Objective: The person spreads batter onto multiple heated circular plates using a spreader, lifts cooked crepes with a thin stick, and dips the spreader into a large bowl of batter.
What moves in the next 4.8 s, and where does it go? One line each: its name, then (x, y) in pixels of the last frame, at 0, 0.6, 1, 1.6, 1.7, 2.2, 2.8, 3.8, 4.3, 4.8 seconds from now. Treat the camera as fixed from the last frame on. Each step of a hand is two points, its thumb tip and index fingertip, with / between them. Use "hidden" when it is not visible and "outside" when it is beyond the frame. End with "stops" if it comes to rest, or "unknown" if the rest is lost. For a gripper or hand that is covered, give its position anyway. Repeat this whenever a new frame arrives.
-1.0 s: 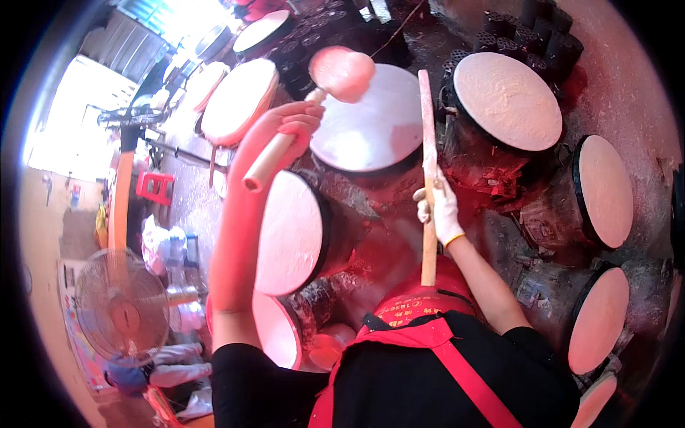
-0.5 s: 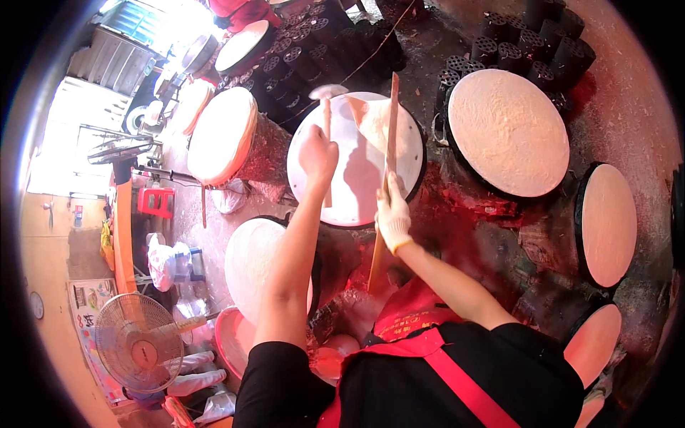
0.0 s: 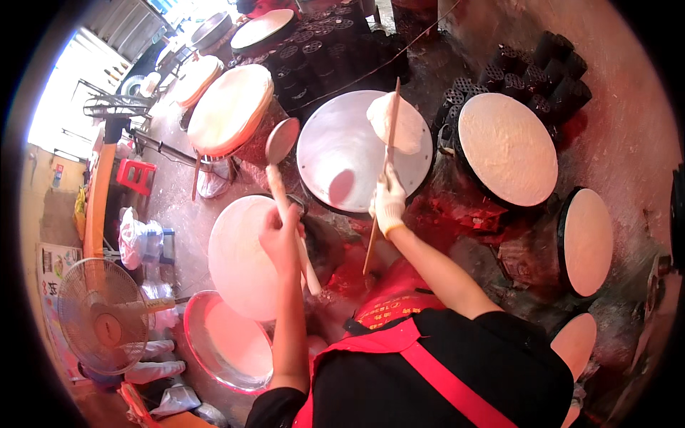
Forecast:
metal ladle with white handle: (285, 203) (308, 284) (324, 288) (351, 303) (350, 307) (349, 320) (313, 308) (310, 334) (350, 304) (364, 290)
long flat wooden spreader: (385, 174) (394, 170) (425, 156) (415, 131) (398, 148) (410, 178) (442, 241) (372, 245) (412, 219) (428, 188)
left hand: (292, 207)/(292, 208) (319, 283)/(320, 292) (339, 280)/(341, 281) (362, 294)/(363, 290) (361, 298)/(362, 294) (363, 310)/(361, 308) (328, 309)/(328, 302) (322, 335)/(328, 333) (365, 303)/(368, 299) (376, 287)/(377, 287)
right hand: (381, 176)/(387, 165) (396, 175)/(393, 162) (428, 165)/(419, 151) (413, 135)/(402, 132) (403, 148)/(390, 146) (423, 175)/(412, 176) (433, 245)/(427, 227) (371, 232)/(366, 223) (421, 219)/(410, 211) (422, 184)/(415, 172)

